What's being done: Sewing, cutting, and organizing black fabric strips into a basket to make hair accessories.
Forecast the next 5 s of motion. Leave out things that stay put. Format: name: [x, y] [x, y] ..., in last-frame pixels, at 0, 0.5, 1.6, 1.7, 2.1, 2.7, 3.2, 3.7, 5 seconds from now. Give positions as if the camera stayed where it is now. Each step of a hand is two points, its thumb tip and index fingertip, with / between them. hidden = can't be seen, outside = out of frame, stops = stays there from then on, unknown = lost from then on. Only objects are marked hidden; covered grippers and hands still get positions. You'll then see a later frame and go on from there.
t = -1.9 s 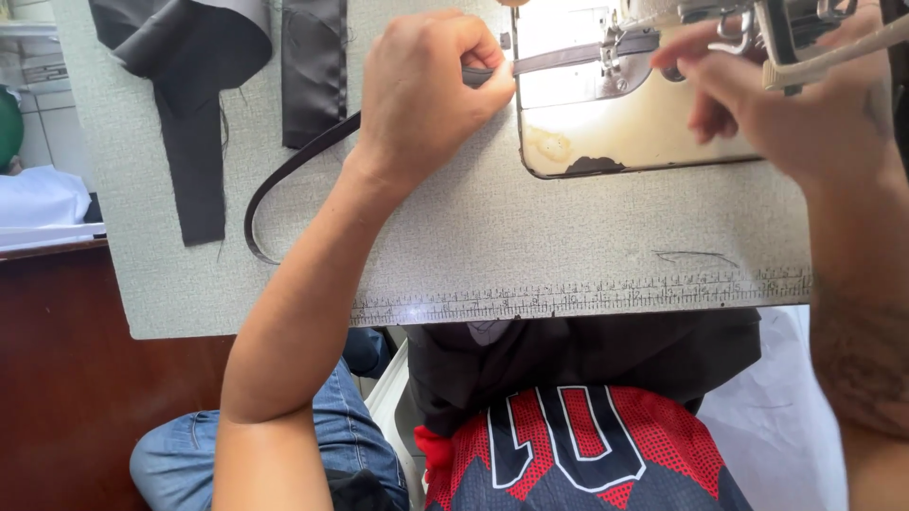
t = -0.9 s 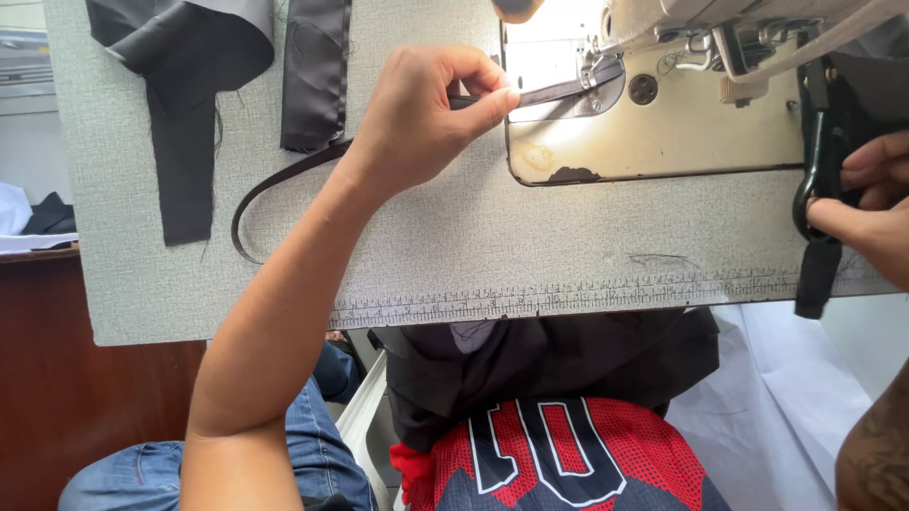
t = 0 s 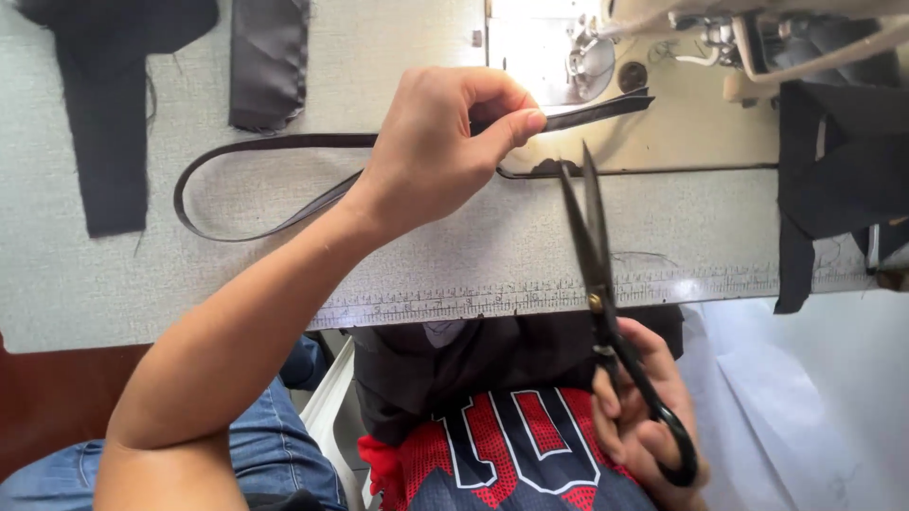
long narrow black fabric strip: [334, 141] [352, 143] [355, 140] [356, 139] [332, 137] [315, 136] [350, 131] [337, 132] [563, 125]
black tailor's scissors: [602, 312] [585, 282] [585, 280] [585, 280] [585, 283] [728, 219] [814, 151] stops
left hand: [541, 119]/[531, 139] [562, 136]/[551, 152] [562, 141]/[534, 147] [562, 141]/[533, 148] [560, 142]/[533, 150] [553, 134]/[528, 139] [586, 154]/[569, 134] [588, 161]/[560, 133] [542, 135]/[508, 138]
right hand: [648, 431]/[619, 324] [610, 390]/[594, 295] [564, 372]/[582, 291] [565, 372]/[581, 293] [567, 370]/[580, 303] [679, 276]/[726, 223] [669, 174]/[669, 153] [580, 175]/[573, 160] [622, 108]/[626, 114]

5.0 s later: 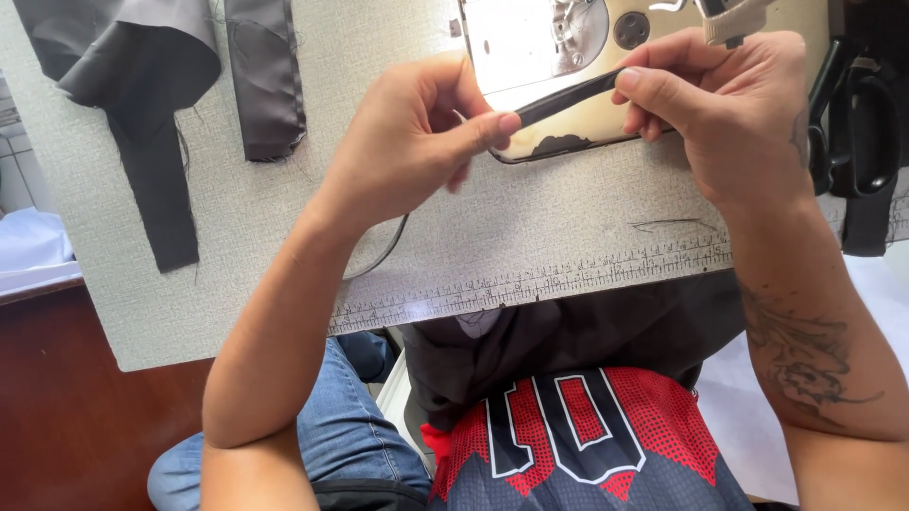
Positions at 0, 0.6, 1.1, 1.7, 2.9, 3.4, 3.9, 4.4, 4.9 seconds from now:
long narrow black fabric strip: [547, 105] [496, 75] [490, 50] [491, 51] [480, 48] [478, 50] [490, 41] [489, 50] [553, 98]
left hand: [520, 123]/[483, 133] [468, 79]/[456, 94] [451, 57]/[449, 71] [455, 54]/[446, 65] [446, 52]/[432, 67] [438, 59]/[429, 52] [445, 58]/[439, 64] [451, 61]/[453, 74] [510, 108]/[501, 133]
right hand: [616, 72]/[622, 77] [624, 39]/[642, 44] [608, 6]/[659, 59] [613, 16]/[665, 66] [790, 18]/[808, 68] [648, 9]/[662, 70] [647, 12]/[614, 13] unknown

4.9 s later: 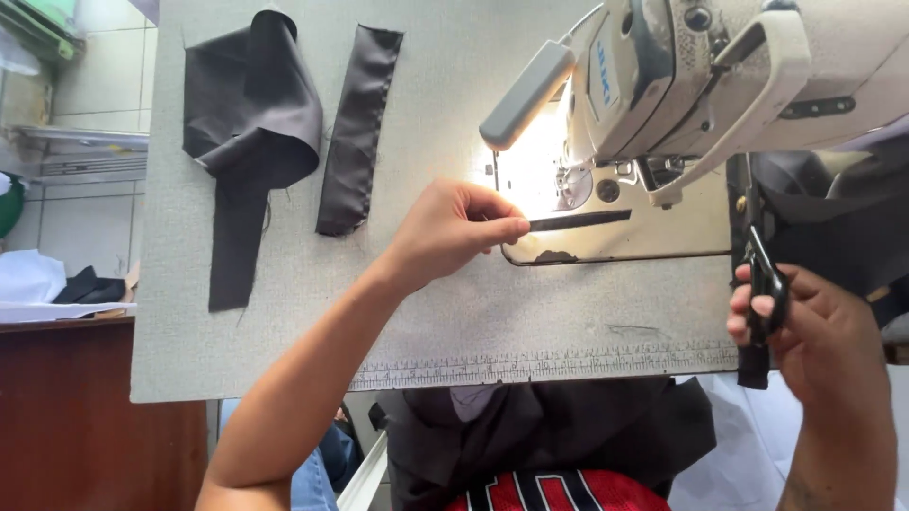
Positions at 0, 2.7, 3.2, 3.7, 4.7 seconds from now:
long narrow black fabric strip: [561, 221] [548, 222] [550, 219] [548, 223] [536, 263]
black tailor's scissors: [756, 248] hidden hidden [807, 355] [608, 249]
left hand: [531, 223]/[522, 239] [526, 221]/[530, 222] [527, 220]/[531, 220] [532, 220]/[530, 234] [563, 277]/[561, 282]

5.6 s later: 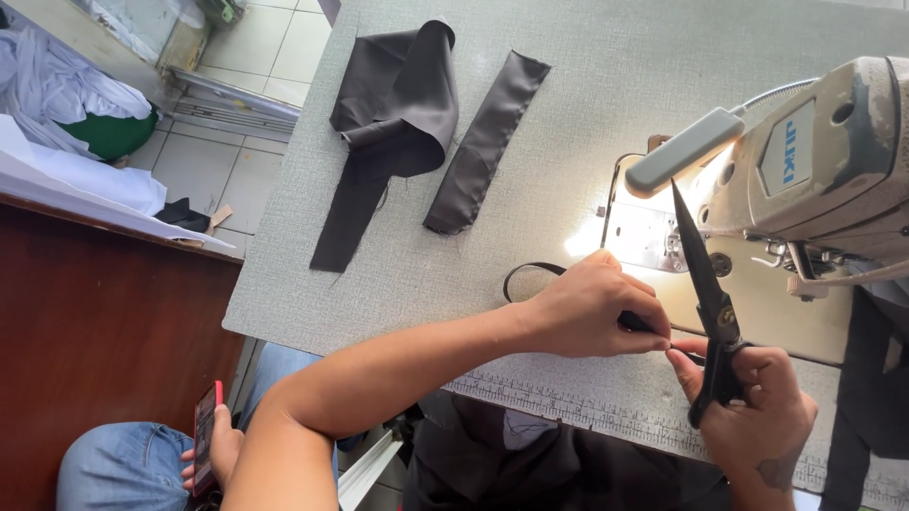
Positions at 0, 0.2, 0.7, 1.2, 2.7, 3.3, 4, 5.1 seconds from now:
long narrow black fabric strip: [635, 322] [635, 324] [636, 319] [658, 279] [677, 314] [607, 286] [594, 259] [532, 257]
black tailor's scissors: [717, 312] [725, 312] [727, 313] [699, 439] [648, 408] [646, 411] [847, 363] hidden
left hand: [665, 343]/[657, 350] [667, 349]/[661, 349] [660, 336]/[660, 343] [649, 279]/[646, 285] [659, 312]/[649, 318] [665, 313]/[647, 315] [649, 277]/[645, 279] [660, 304]/[674, 292]
right hand: [676, 353]/[731, 367] [678, 353]/[730, 367] [679, 346]/[739, 363] [648, 496]/[684, 507] [599, 489]/[619, 498] [591, 483]/[617, 503] [792, 408]/[820, 410] [675, 300]/[669, 295]

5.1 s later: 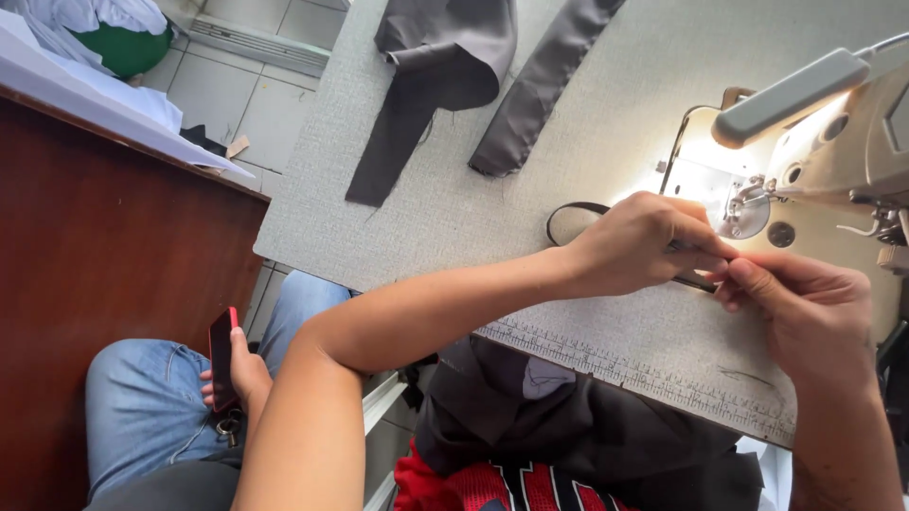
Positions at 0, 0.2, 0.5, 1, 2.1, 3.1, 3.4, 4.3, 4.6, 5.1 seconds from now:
long narrow black fabric strip: [582, 207] [699, 252] [674, 229] [668, 242] [688, 227] [709, 267] [647, 282] [627, 279] [699, 264] [707, 260]
left hand: [720, 268]/[739, 257] [711, 269]/[713, 257] [612, 211]/[625, 204] [591, 234]/[578, 259] [611, 211]/[641, 193] [704, 265]/[694, 280] [690, 283]/[685, 281] [690, 280]/[656, 270] [680, 263]/[677, 257] [687, 258]/[679, 263]
right hand: [733, 266]/[727, 260] [741, 257]/[732, 259] [761, 249]/[742, 265] [763, 253]/[743, 261] [771, 251]/[751, 259] [754, 261]/[731, 273] [753, 261]/[733, 272] [744, 261]/[726, 273] [745, 259]/[731, 272] [741, 258]/[732, 263]

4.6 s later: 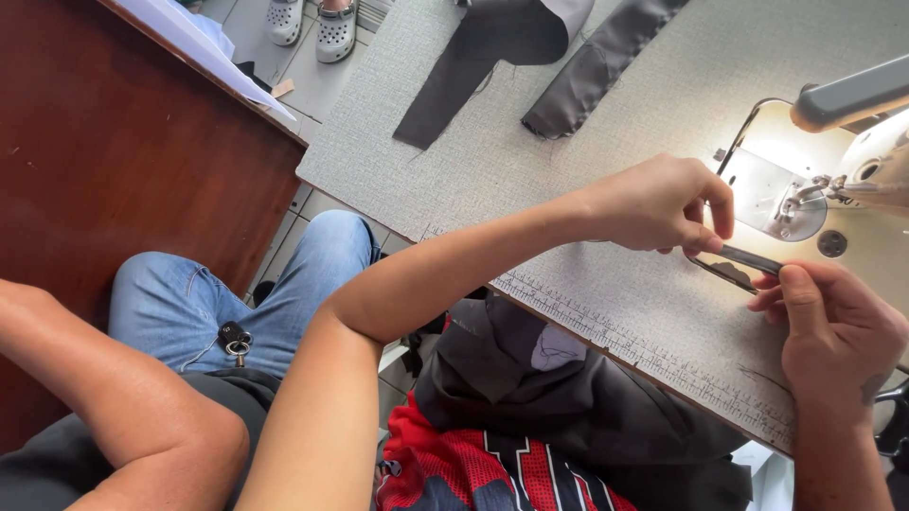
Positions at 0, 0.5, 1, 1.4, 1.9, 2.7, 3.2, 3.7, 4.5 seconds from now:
long narrow black fabric strip: [741, 257] [750, 255] [749, 247] [744, 240] [761, 217] [765, 194] [761, 194] stops
left hand: [723, 250]/[721, 245] [731, 248]/[722, 251] [725, 230]/[722, 236] [703, 220]/[697, 227] [721, 195]/[697, 200] [727, 176]/[706, 181] [722, 173]/[705, 179] [721, 174]/[703, 177] [710, 175]/[704, 178]
right hand: [791, 260]/[772, 272] [786, 258]/[776, 263] [787, 268]/[779, 265] [802, 262]/[790, 264] [825, 234]/[816, 245] [850, 219]/[837, 238] [834, 221]/[834, 227] [837, 220]/[830, 232] [830, 220]/[836, 259]

